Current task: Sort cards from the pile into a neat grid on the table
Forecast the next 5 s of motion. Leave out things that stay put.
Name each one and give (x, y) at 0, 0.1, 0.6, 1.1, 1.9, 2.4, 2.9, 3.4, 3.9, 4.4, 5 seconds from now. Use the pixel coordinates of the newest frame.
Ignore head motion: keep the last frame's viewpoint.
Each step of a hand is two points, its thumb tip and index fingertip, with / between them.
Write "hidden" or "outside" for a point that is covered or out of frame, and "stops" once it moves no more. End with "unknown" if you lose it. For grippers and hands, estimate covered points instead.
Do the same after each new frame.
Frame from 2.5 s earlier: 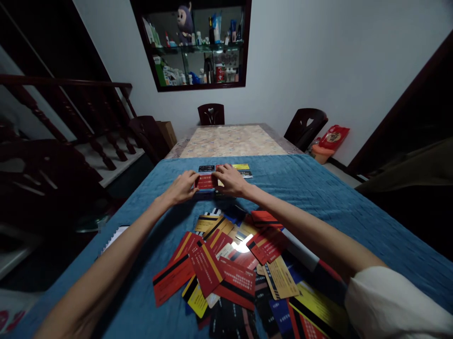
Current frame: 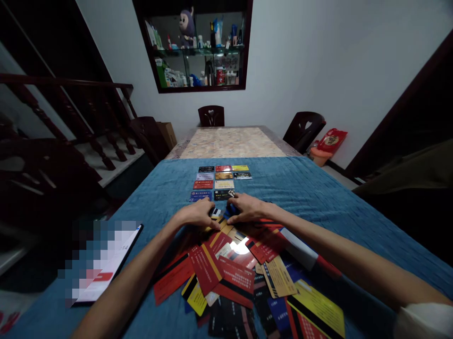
heap of assorted colorful cards: (237, 262) (237, 262) (237, 259) (236, 259) (232, 247) (228, 236) (233, 246) (242, 269) (243, 269) (242, 256) (244, 258)
blue card with black stripe: hidden hidden hidden hidden hidden hidden hidden hidden (272, 222) (255, 210) (256, 209)
left hand: (220, 229)/(213, 215) (220, 232)/(215, 214) (221, 235)/(216, 213) (219, 230)/(216, 218) (214, 210)/(208, 204) (205, 191)/(202, 187) (219, 205)/(217, 201) (212, 223)/(219, 207) outside/(210, 266) (231, 288)/(230, 241) (224, 270)/(232, 233)
right hand: (227, 224)/(228, 208) (228, 226)/(227, 208) (231, 230)/(226, 211) (229, 226)/(226, 214) (219, 208)/(219, 200) (210, 191)/(212, 183) (225, 200)/(224, 196) (258, 215)/(252, 208) (303, 324)/(279, 242) (254, 264)/(255, 228) (268, 213)/(255, 208)

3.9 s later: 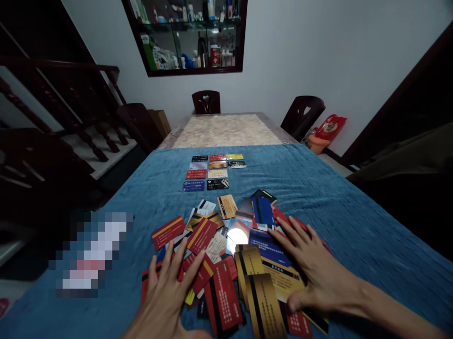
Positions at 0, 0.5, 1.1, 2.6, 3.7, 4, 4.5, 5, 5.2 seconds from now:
heap of assorted colorful cards: (234, 256) (233, 243) (234, 245) (234, 250) stops
blue card with black stripe: (263, 211) (247, 199) (248, 198) (251, 201) (246, 191) (247, 190) (246, 189) (244, 193) (242, 193)
left hand: outside/(200, 255) (221, 274)/(221, 230) (213, 259)/(222, 223) (247, 212)/(250, 204) (234, 199)/(242, 199) (236, 199)/(243, 200) (241, 194)/(244, 186) (238, 198)/(244, 199) (235, 198)/(240, 198)
right hand: (288, 304)/(269, 229) (243, 251)/(246, 217) (259, 202)/(246, 198) (263, 203)/(250, 199) (261, 193)/(259, 197) (259, 187)/(253, 187) (253, 184)/(249, 185) (244, 194)/(242, 190) (244, 198)/(241, 187)

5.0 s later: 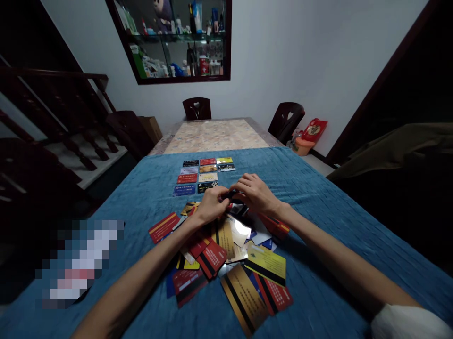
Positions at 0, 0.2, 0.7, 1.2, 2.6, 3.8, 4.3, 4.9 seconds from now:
blue card with black stripe: (233, 194) (231, 194) (225, 193) (225, 190) (184, 186) (183, 189) (183, 191) (179, 191)
left hand: (227, 199)/(232, 200) (224, 199)/(229, 199) (219, 196)/(222, 193) (217, 194)/(221, 182) (179, 193)/(183, 183) (178, 197)/(181, 190) (178, 197)/(181, 193) (172, 212)/(176, 208)
right hand: (232, 195)/(230, 191) (233, 199)/(230, 189) (234, 199)/(229, 187) (233, 196)/(231, 184) (196, 193)/(193, 182) (194, 195)/(192, 190) (195, 196)/(192, 190) (191, 196)/(188, 188)

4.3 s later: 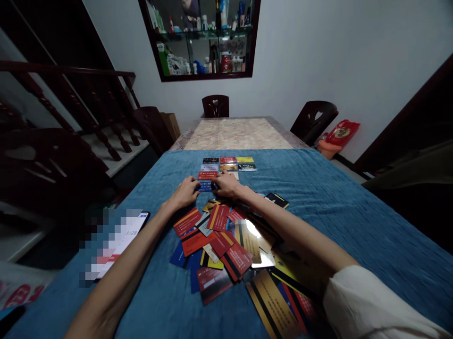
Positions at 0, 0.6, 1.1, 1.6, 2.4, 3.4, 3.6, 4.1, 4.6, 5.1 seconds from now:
red card with gold stripe: (188, 222) (188, 222) (188, 222) (186, 226) (183, 221) (186, 208) (188, 207) (204, 199) (220, 186) (222, 190)
left hand: (199, 192)/(201, 188) (194, 206)/(197, 203) (180, 218)/(184, 213) (180, 234)/(186, 224) (175, 226)/(184, 222) (179, 210)/(185, 209) (181, 210)/(186, 210) (198, 203)/(205, 202) (226, 193)/(225, 188) (214, 192)/(215, 182)
right hand: (215, 192)/(213, 186) (212, 192)/(209, 183) (196, 214)/(192, 206) (195, 227)/(193, 219) (193, 224)/(196, 217) (204, 206)/(198, 205) (204, 205)/(198, 206) (217, 197)/(211, 194) (231, 193)/(227, 192) (236, 190)/(230, 189)

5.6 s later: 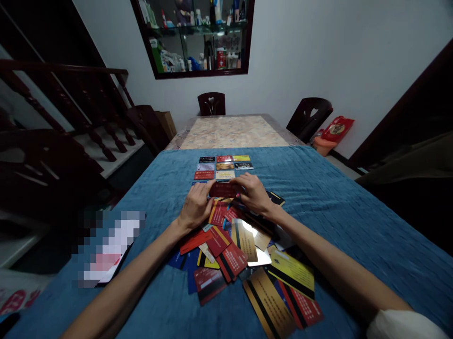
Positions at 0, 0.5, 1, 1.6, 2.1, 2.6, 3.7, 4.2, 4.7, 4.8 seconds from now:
red card with gold stripe: (224, 190) (221, 189) (211, 182) (201, 172) (202, 175) (203, 175) (206, 173) stops
left hand: (211, 197)/(216, 181) (210, 197)/(213, 181) (204, 190)/(207, 175) (196, 178)/(198, 171) (197, 180)/(199, 176) (197, 179)/(199, 176) (199, 175)/(201, 173) (214, 186)/(218, 185) (239, 195)/(243, 196) (242, 199)/(245, 202)
right hand: (234, 188)/(227, 186) (230, 194)/(225, 182) (224, 187)/(218, 174) (212, 177)/(209, 171) (212, 179)/(211, 175) (212, 179)/(212, 176) (217, 177)/(215, 172) (234, 198)/(229, 199) (247, 235)/(238, 237) (248, 235)/(240, 236)

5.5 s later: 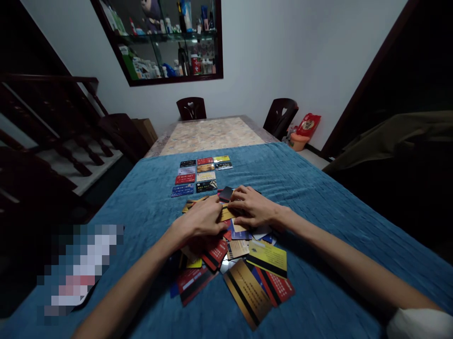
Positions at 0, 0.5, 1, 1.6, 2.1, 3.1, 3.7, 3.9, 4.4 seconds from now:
gold card with black stripe: (226, 214) (227, 214) (228, 212) (228, 207) (227, 199) (232, 192) (231, 195) (227, 197) (224, 197)
left hand: (228, 225)/(230, 212) (219, 223)/(220, 219) (217, 220)/(215, 225) (212, 213)/(214, 221) (212, 204)/(214, 213) (218, 200)/(226, 200) (222, 198)/(228, 197) (217, 201)/(222, 202) (217, 201)/(222, 202)
right hand: (233, 224)/(226, 210) (236, 218)/(233, 213) (236, 215)/(234, 214) (236, 206)/(230, 206) (239, 200)/(233, 200) (237, 188)/(230, 187) (233, 194)/(227, 190) stops

